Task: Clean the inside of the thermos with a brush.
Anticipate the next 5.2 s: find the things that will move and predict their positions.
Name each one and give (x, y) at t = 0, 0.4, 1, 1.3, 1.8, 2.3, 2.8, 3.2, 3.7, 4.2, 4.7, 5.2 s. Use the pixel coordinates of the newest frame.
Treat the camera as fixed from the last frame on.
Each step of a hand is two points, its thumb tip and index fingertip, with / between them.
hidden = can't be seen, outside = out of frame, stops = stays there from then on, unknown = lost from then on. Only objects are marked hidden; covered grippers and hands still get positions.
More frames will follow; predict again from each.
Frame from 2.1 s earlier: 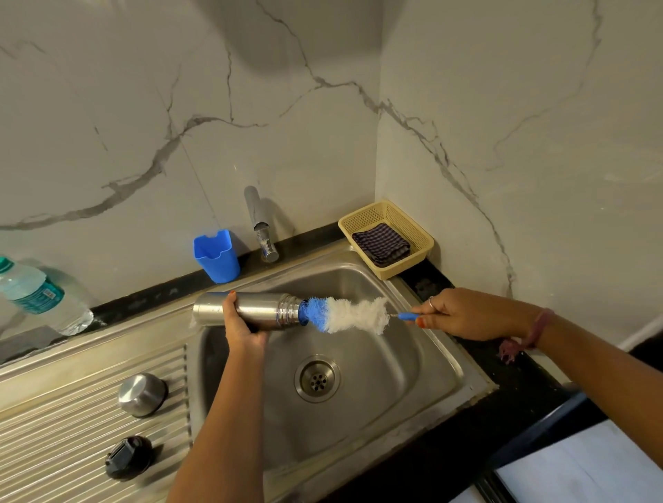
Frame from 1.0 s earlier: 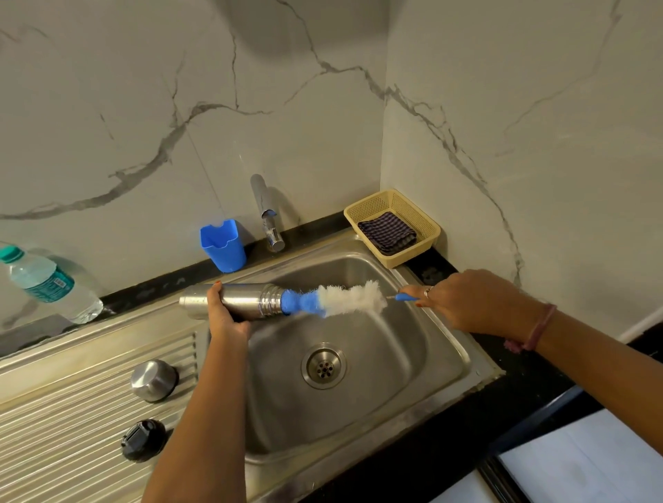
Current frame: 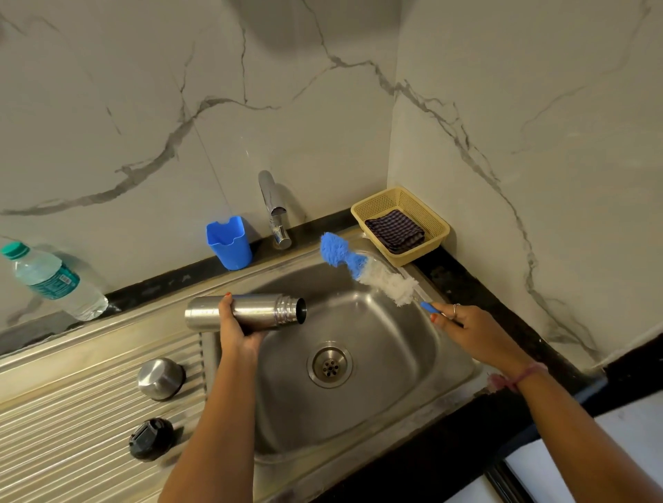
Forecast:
stainless steel thermos: (246, 311) (258, 322) (263, 314) (267, 306) (286, 319) (275, 342) (266, 341) (269, 334) (302, 277) (311, 253) stops
blue and white bottle brush: (385, 280) (382, 297) (384, 301) (384, 302) (388, 293) (372, 294) (362, 302) (384, 257) (375, 280) (374, 275) (376, 282) (378, 284)
left hand: (239, 293)/(240, 308) (256, 302)/(255, 317) (271, 299)/(246, 311) (286, 298)/(247, 296) (315, 335)/(272, 303) (307, 364)/(265, 332) (301, 363)/(256, 330) (298, 355)/(256, 324) (326, 288)/(287, 253) (336, 264)/(284, 225) (331, 261)/(281, 224) (329, 259)/(280, 223)
right hand: (433, 316)/(427, 303) (425, 334)/(422, 320) (426, 338)/(424, 322) (427, 338)/(424, 325) (430, 333)/(429, 330) (414, 330)/(413, 326) (400, 337)/(400, 333) (401, 315)/(403, 305) (397, 315)/(402, 314) (395, 311)/(399, 313) (397, 317)/(401, 318) (398, 318)/(400, 321)

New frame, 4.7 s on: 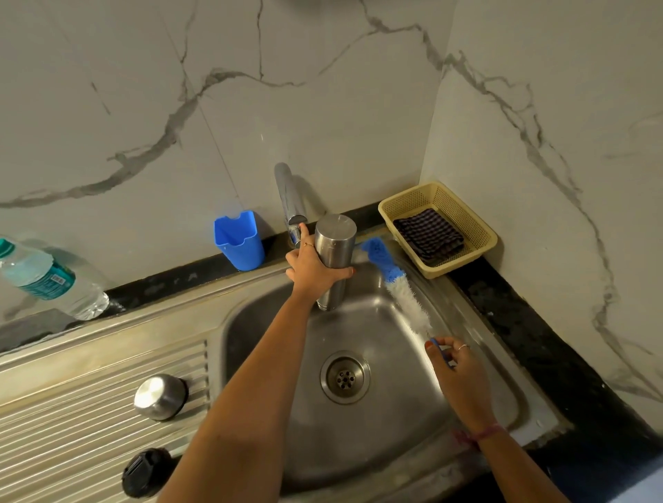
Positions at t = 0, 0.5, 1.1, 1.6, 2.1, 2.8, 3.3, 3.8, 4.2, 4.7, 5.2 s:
stainless steel thermos: (334, 258) (330, 256) (326, 256) (324, 257) (327, 268) (305, 308) (309, 311) (309, 308) (310, 316) stops
blue and white bottle brush: (406, 299) (408, 302) (408, 307) (408, 310) (408, 313) (371, 303) (377, 293) (386, 280) (379, 291) (356, 282) (372, 283)
left hand: (354, 270)/(298, 223) (352, 268)/(297, 223) (348, 268)/(301, 231) (346, 267)/(308, 238) (352, 282)/(311, 246) (327, 316)/(294, 284) (332, 315)/(298, 284) stops
right hand: (428, 343)/(433, 344) (430, 345)/(432, 348) (430, 350)/(434, 352) (430, 354)/(433, 354) (424, 358)/(430, 356) (412, 329)/(407, 314) (423, 314)/(416, 304) (418, 313)/(416, 290) (417, 310)/(404, 293) (396, 301)/(374, 281) (422, 295)/(402, 285)

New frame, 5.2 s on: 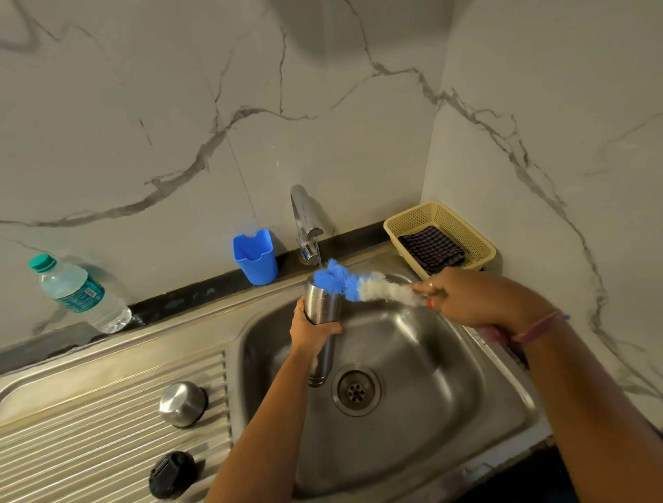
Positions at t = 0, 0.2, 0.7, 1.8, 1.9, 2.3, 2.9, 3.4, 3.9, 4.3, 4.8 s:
stainless steel thermos: (322, 327) (323, 322) (323, 324) (337, 312) (341, 311) (340, 304) (333, 304) (331, 306) (341, 312) (335, 313) (331, 314)
blue and white bottle brush: (383, 289) (364, 279) (361, 284) (360, 309) (356, 289) (354, 304) (351, 303) (349, 298) (351, 301) (354, 294) (359, 297)
left hand: (343, 329)/(311, 298) (346, 324)/(315, 294) (345, 321)/(315, 295) (314, 287)/(343, 294) (320, 291)/(351, 297) (319, 281)/(345, 287) (312, 280)/(339, 285) (307, 285)/(334, 288) (324, 288)/(353, 299) (317, 293)/(340, 299) (309, 293)/(341, 303)
right hand: (430, 299)/(410, 291) (403, 293)/(388, 283) (405, 300)/(384, 284) (387, 360)/(390, 325) (382, 338)/(383, 307) (388, 352)/(383, 320) (382, 356)/(372, 331) (381, 346)/(371, 325) (382, 351)/(372, 332) (380, 343)/(369, 329) (384, 345)/(377, 332)

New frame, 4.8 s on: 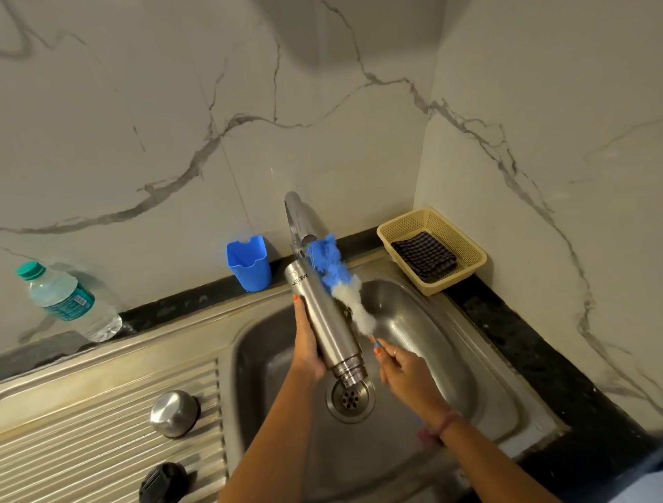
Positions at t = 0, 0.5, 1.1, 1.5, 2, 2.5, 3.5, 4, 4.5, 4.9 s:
stainless steel thermos: (325, 320) (317, 313) (310, 307) (311, 296) (312, 296) (320, 301) (317, 312) (323, 309) (315, 308) (310, 304)
blue and white bottle brush: (353, 303) (360, 318) (387, 355) (389, 332) (388, 337) (363, 317) (368, 336) (367, 338) stops
left hand: (303, 299)/(335, 308) (293, 289)/(320, 295) (290, 281)/(314, 294) (293, 269)/(301, 285) (294, 272)/(315, 284) (302, 275)/(328, 281) (306, 282)/(326, 291) (306, 287)/(323, 290) (304, 280)/(323, 289) (297, 279)/(320, 284)
right hand: (378, 351)/(371, 338) (392, 373)/(385, 353) (426, 405)/(413, 381) (420, 379)/(411, 364) (431, 380)/(420, 395) (396, 366)/(390, 352) (399, 387)/(390, 372) (395, 390)/(389, 375) (394, 396)/(388, 381) (397, 396)/(388, 380)

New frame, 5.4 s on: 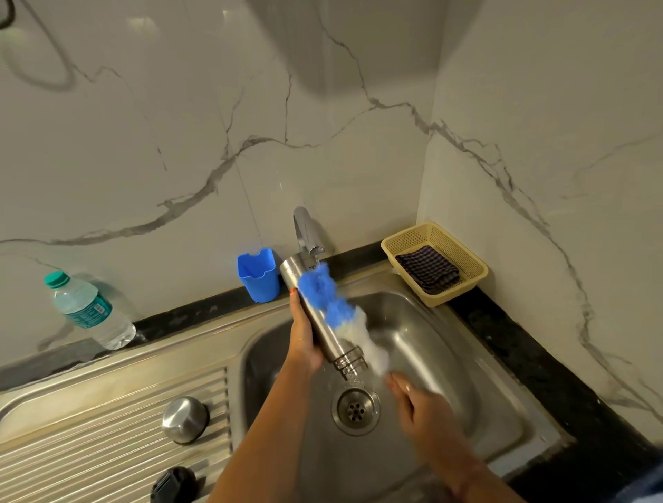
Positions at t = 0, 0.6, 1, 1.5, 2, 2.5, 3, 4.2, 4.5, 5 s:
stainless steel thermos: (322, 316) (314, 317) (325, 321) (327, 320) (323, 318) (327, 320) (337, 324) (328, 307) (325, 300) (318, 297)
blue and white bottle brush: (360, 337) (363, 354) (346, 311) (352, 315) (341, 315) (357, 320) (352, 310) (372, 327) (379, 331) (387, 342)
left hand: (302, 291)/(330, 295) (296, 293)/(326, 298) (301, 293)/(331, 299) (303, 292)/(332, 296) (300, 292)/(330, 297) (302, 294)/(329, 302) (318, 296)/(344, 308) (317, 289)/(338, 293) (316, 282)/(335, 290) (309, 282)/(330, 290)
right hand: (391, 384)/(385, 373) (397, 408)/(386, 395) (373, 353)/(369, 343) (383, 358)/(375, 350) (374, 357)/(368, 349) (387, 363)/(379, 364) (380, 348)/(375, 343) (402, 375)/(395, 369) (409, 378)/(400, 375) (416, 392)/(406, 393)

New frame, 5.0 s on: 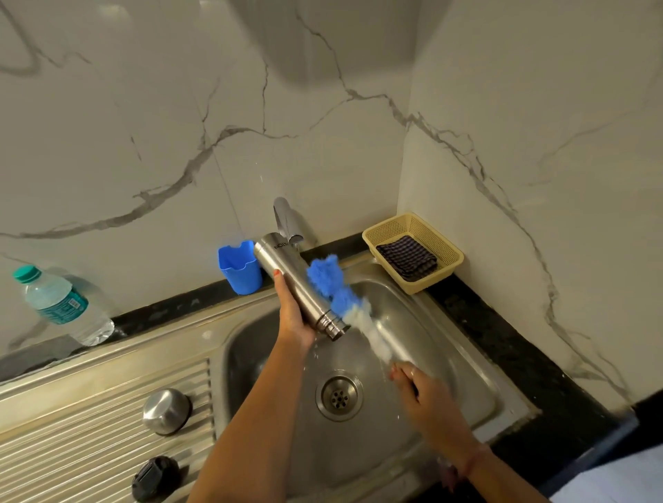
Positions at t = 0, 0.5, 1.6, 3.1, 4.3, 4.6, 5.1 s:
stainless steel thermos: (299, 286) (306, 293) (300, 301) (244, 307) (251, 305) (253, 297) (251, 297)
blue and white bottle brush: (366, 327) (351, 318) (350, 332) (360, 343) (341, 297) (337, 287) (336, 285)
left hand: (289, 271)/(312, 280) (298, 282)/(314, 285) (289, 289)/(307, 297) (271, 290)/(259, 304) (282, 293)/(263, 302) (285, 289)/(265, 295) (282, 287)/(263, 293)
right hand: (394, 373)/(384, 375) (382, 360)/(379, 361) (373, 378)/(367, 386) (390, 374)/(389, 334) (369, 310)/(355, 292) (362, 298)/(351, 282) (363, 297)/(347, 277)

